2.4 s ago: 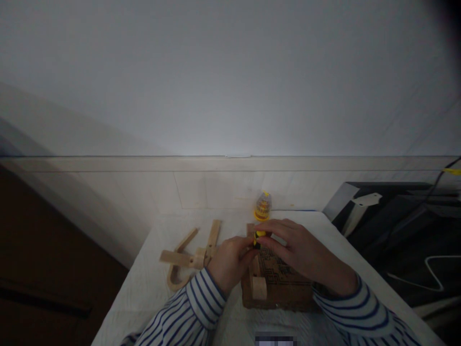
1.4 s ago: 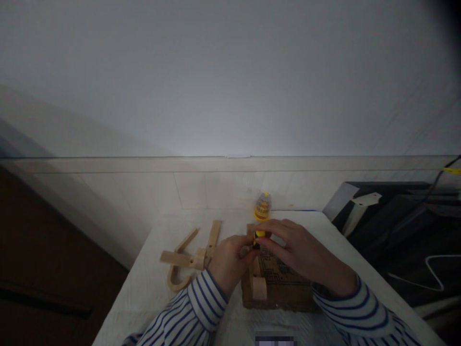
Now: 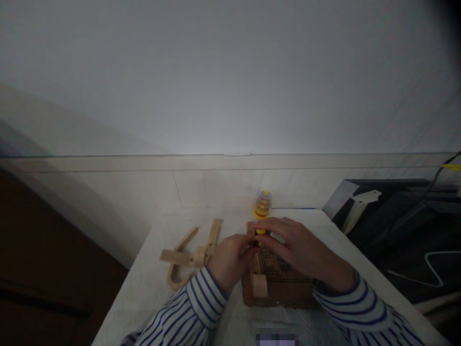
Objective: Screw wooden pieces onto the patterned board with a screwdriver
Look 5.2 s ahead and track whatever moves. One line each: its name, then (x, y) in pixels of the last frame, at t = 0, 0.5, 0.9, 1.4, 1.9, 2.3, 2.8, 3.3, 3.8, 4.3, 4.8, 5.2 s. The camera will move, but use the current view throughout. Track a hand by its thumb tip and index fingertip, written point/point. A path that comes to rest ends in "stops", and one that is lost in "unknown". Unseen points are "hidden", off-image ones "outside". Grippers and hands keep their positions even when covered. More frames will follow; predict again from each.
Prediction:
right hand: (260, 238)/(250, 230) (260, 239)/(252, 231) (262, 239)/(255, 229) (256, 239)/(252, 230) (253, 245)/(254, 236) (253, 244)/(258, 239) (259, 244)/(251, 232) (259, 240)/(252, 230) stops

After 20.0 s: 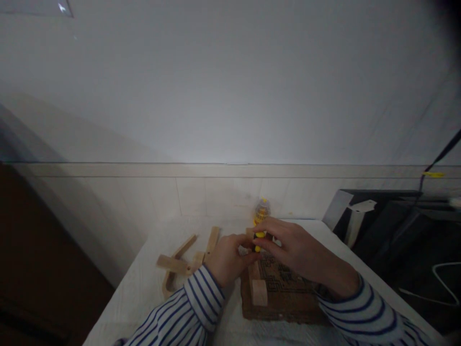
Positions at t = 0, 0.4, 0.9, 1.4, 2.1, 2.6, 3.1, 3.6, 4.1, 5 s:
right hand: (257, 241)/(253, 238) (261, 240)/(248, 231) (258, 243)/(257, 241) (255, 240)/(252, 238) (258, 240)/(250, 238) (255, 240)/(249, 237) (259, 240)/(247, 236) (257, 241)/(248, 236) (256, 243)/(247, 231) (254, 241)/(249, 236)

